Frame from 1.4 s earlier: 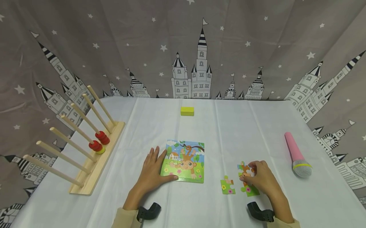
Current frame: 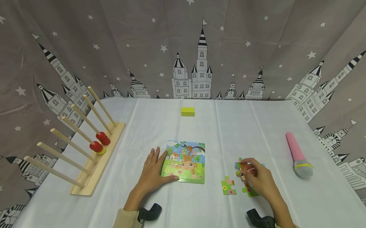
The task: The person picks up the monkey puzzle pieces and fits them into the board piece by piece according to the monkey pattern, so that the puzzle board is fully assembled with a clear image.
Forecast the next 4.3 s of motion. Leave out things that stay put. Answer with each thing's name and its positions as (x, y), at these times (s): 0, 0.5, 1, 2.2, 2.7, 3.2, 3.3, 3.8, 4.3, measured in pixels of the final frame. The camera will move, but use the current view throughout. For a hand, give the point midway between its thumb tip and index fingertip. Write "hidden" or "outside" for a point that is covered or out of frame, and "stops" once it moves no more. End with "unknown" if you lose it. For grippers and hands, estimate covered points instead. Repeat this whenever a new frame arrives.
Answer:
puzzle piece with monkey face: (242, 169) (229, 167) (206, 159) (186, 160) stops
right hand: (235, 166) (221, 164) (199, 156) (179, 157) (178, 158) (177, 159) (178, 159) (181, 159) (199, 156)

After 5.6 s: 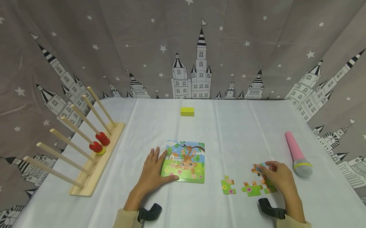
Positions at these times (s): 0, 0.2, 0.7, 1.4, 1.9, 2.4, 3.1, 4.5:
puzzle piece with monkey ear and blue sky: (260, 170) (260, 169) (261, 169) (259, 169) (255, 166) (250, 165) (217, 165) (197, 159)
right hand: (255, 164) (253, 166) (252, 168) (252, 168) (250, 163) (242, 163) (210, 164) (189, 157)

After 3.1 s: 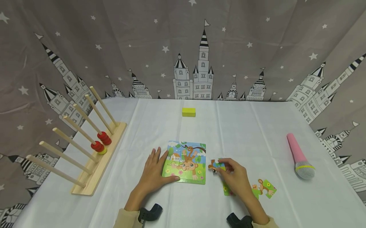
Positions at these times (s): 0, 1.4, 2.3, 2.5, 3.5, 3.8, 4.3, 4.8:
puzzle piece with monkey ear and blue sky: (218, 166) (198, 159) stops
right hand: (211, 165) (190, 157) (191, 159) (191, 159) (193, 159) (193, 161) (203, 169) (220, 172)

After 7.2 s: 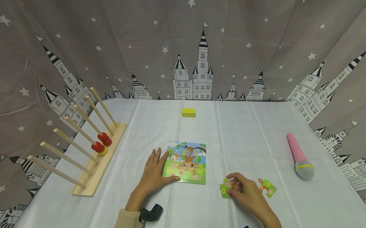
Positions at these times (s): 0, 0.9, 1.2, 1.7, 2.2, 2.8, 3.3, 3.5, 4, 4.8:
green corner puzzle piece with yellow and pink flowers: (227, 189) (209, 174) (195, 167) (178, 165) (173, 166) (171, 170) stops
right hand: (219, 184) (201, 170) (187, 163) (171, 158) (166, 160) (165, 163) (165, 165) stops

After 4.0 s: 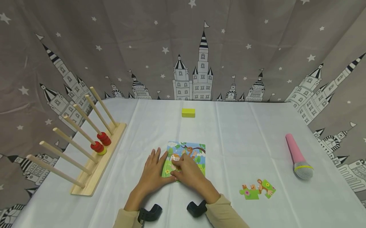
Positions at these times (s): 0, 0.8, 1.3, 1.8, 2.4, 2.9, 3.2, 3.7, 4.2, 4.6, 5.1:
right hand: (165, 166) (165, 167) (169, 167) (187, 162) (222, 167) (237, 173) (240, 175) (241, 182) (240, 188) stops

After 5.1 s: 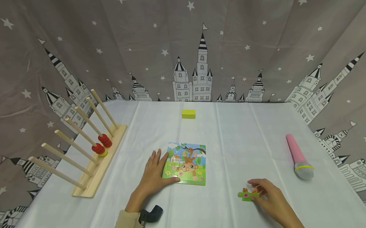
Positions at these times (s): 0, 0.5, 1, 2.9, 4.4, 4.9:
green edge puzzle piece with pink flower: (248, 194) (243, 192) (226, 184) (183, 173) stops
right hand: (242, 190) (236, 188) (218, 178) (176, 170) (173, 177) (179, 176)

